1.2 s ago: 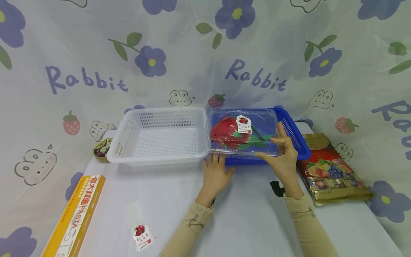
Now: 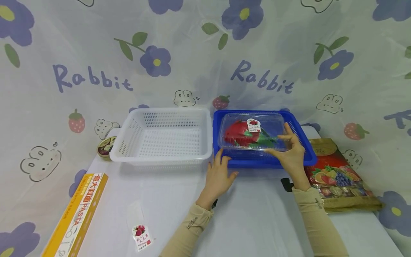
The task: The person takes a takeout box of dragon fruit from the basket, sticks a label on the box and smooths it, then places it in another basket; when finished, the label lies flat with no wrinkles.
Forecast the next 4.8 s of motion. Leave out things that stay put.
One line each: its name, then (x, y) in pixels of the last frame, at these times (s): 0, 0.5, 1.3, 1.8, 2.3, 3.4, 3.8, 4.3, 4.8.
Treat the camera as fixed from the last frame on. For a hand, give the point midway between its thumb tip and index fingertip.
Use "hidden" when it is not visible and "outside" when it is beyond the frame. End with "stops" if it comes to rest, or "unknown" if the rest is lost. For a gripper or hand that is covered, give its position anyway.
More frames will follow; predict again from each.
clear takeout box of dragon fruit: (252, 132) (253, 132) (254, 133) (256, 132) (259, 135) (258, 140) stops

